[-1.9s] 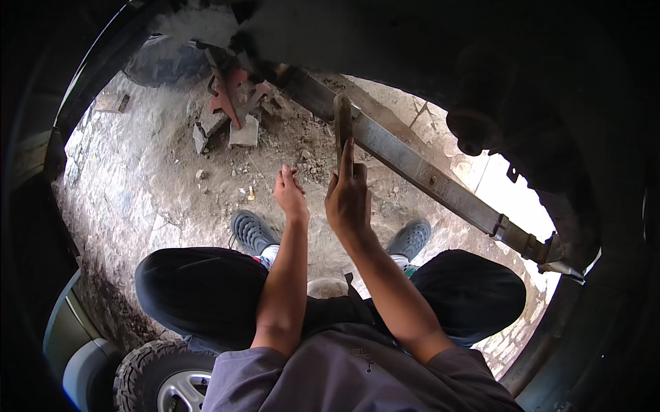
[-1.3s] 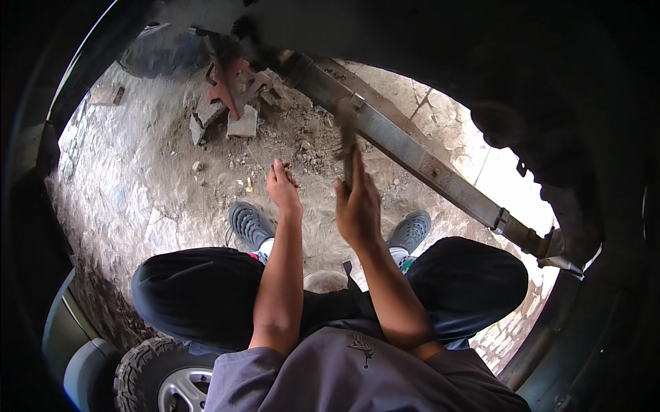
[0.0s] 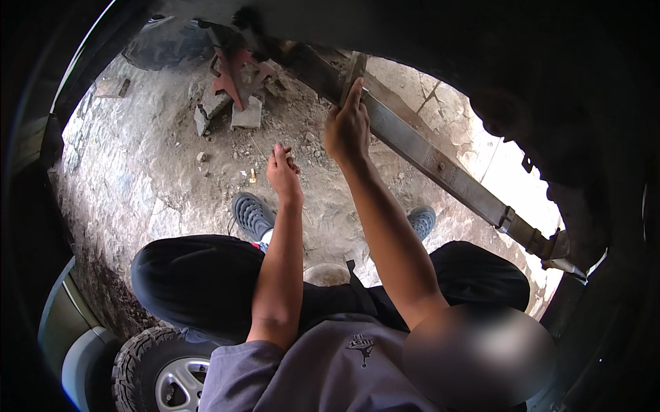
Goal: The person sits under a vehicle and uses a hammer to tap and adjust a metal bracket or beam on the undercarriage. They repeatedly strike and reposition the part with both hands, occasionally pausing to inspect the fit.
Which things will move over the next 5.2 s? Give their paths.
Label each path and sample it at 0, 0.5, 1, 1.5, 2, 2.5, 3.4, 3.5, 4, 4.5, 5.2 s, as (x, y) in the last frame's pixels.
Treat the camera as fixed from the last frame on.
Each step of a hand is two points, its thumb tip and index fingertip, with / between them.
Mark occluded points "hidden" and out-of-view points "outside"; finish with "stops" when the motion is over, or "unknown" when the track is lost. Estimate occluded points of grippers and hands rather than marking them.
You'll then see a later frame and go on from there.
wooden wire brush: (352, 89) (365, 104) (362, 115) (352, 86) (336, 82) (321, 77) (318, 66) (322, 64) (318, 65) (299, 154) (341, 191)
piece of brown sandpaper: hidden hidden hidden hidden hidden hidden hidden hidden hidden (279, 171) (297, 171)
left hand: (277, 146)/(290, 149) (272, 151)/(285, 153) (270, 152)/(284, 154) (280, 150)/(293, 153) (274, 151)/(287, 154) (274, 151)/(287, 154) (261, 155)/(275, 156) (261, 154)/(275, 155) (262, 155)/(276, 157) (261, 154)/(275, 156) (281, 151)/(295, 153)
right hand: (336, 110)/(368, 80) (346, 140)/(377, 108) (343, 145)/(374, 115) (336, 110)/(369, 83) (321, 111)/(353, 79) (301, 105)/(336, 73) (303, 78)/(338, 58) (308, 76)/(341, 56) (303, 80)/(335, 57) (294, 183)/(313, 147) (335, 215)/(350, 190)

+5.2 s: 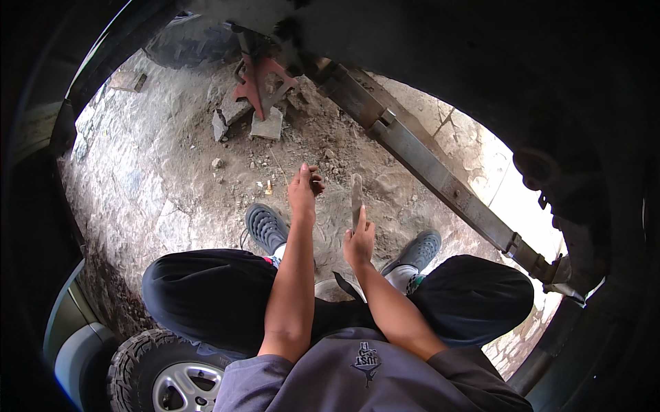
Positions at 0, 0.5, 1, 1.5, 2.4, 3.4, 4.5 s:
wooden wire brush: (357, 208) (362, 210) (368, 212) (375, 215) stops
piece of brown sandpaper: (317, 185) (351, 195) (373, 170) (355, 108) (345, 97) (355, 107) (356, 110)
left hand: (302, 165)/(315, 167) (341, 178)/(350, 179) (327, 138)/(328, 133) (333, 86)/(316, 102) (337, 87)/(321, 106) (335, 89)/(318, 97) (335, 90)/(321, 104)
right hand: (349, 231)/(365, 207) (342, 196)/(356, 178) (374, 167)/(369, 161) (354, 106)/(357, 101) (344, 98)/(350, 92) (352, 109)/(354, 102) (353, 110)/(355, 103)

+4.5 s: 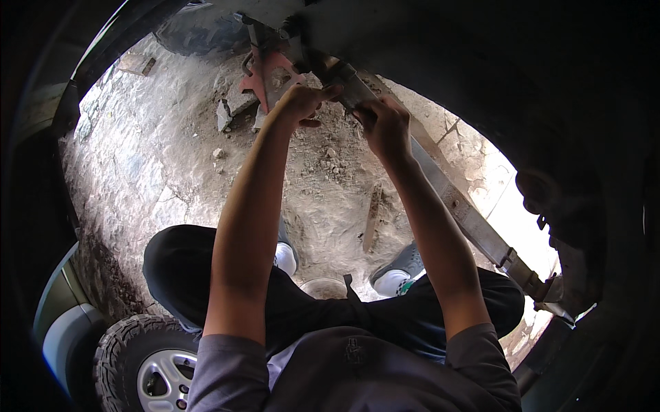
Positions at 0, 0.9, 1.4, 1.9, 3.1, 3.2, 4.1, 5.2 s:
piece of brown sandpaper: (360, 111) (346, 94) (348, 94) (350, 95) (352, 93) (353, 98) (362, 110) (365, 113)
left hand: (341, 89)/(326, 102) (334, 84)/(318, 99) (337, 83)/(314, 102) stops
right hand: (357, 111)/(360, 103) (342, 94)/(347, 85) (344, 95)/(346, 83) (345, 96)/(348, 88) (347, 91)/(349, 83) (349, 94)/(351, 86) (357, 111)/(361, 103) (362, 113)/(364, 106)

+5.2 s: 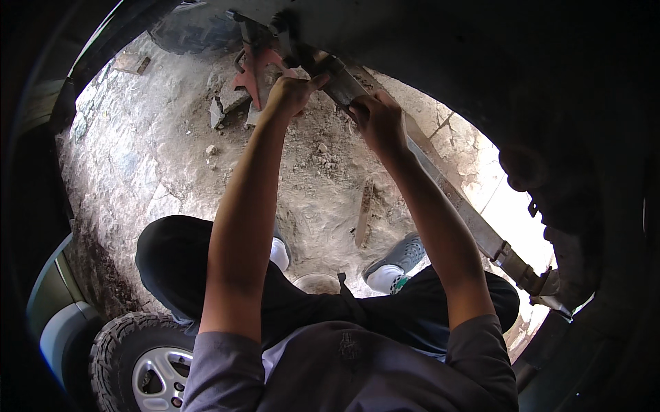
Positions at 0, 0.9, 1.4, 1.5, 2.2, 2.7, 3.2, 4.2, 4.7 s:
piece of brown sandpaper: (357, 107) (334, 87) (339, 89) (344, 95) (357, 107) (360, 107) (352, 99) (360, 110) (363, 104)
left hand: (330, 75)/(305, 97) (327, 75)/(303, 99) (330, 77)/(305, 91) (329, 74)/(305, 97) (328, 75)/(305, 92) (328, 76)/(306, 96) (325, 76)/(302, 98) (323, 78)/(304, 98) (329, 72)/(309, 84)
right hand: (353, 107)/(356, 100) (335, 88)/(338, 82) (339, 89)/(340, 82) (342, 96)/(344, 89) (352, 108)/(353, 103) (354, 108)/(357, 101) (349, 100)/(351, 95) (355, 111)/(357, 105) (356, 109)/(357, 101)

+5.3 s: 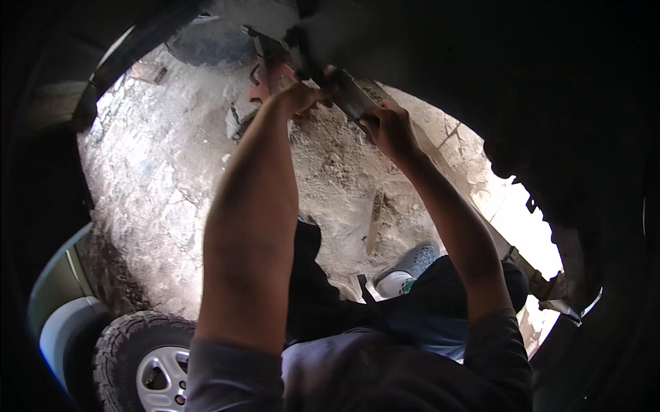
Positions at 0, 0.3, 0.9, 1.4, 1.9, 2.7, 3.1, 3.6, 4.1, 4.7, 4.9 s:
piece of brown sandpaper: (367, 122) (371, 121) (371, 123) (371, 124) (374, 126) (367, 111) (367, 109) (377, 113) (381, 123) stops
left hand: (339, 91)/(325, 105) (338, 85)/(324, 100) (338, 90)/(326, 102) (339, 89)/(326, 101) (340, 91)/(324, 104) (342, 88)/(328, 107) (345, 90)/(324, 100) (344, 90)/(317, 91) (344, 88)/(328, 104) (343, 91)/(315, 93) (343, 90)/(312, 89)

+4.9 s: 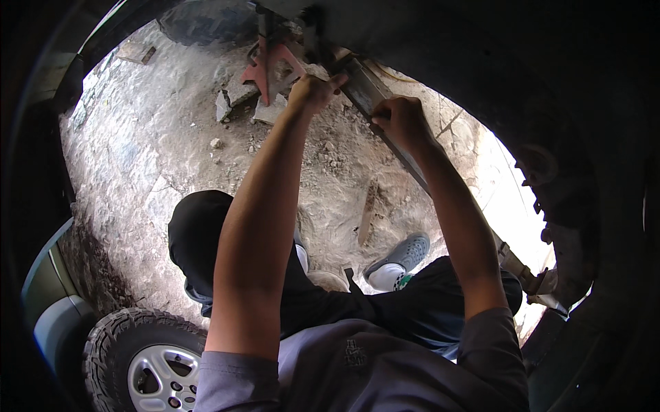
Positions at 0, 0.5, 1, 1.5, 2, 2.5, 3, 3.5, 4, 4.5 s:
piece of brown sandpaper: (381, 114) (399, 129) (370, 181) (356, 181) (347, 109) (354, 114) (352, 115) (358, 97) (362, 100) (363, 105)
left hand: (347, 78)/(313, 75) (349, 76)/(323, 90) (353, 161)/(358, 170) (355, 162)/(359, 163) (365, 110)/(337, 107) (371, 118)/(353, 122) (368, 117)/(347, 127) (377, 99)/(353, 107) (378, 105)/(359, 113) (377, 107)/(357, 116)
right hand: (377, 118)/(378, 111) (395, 127)/(399, 123) (374, 175)/(370, 173) (365, 184)/(369, 172) (369, 187)/(381, 168) (368, 182)/(381, 164) (374, 185)/(387, 169) (375, 186)/(387, 171) (382, 185)/(394, 172) (388, 188)/(400, 174)

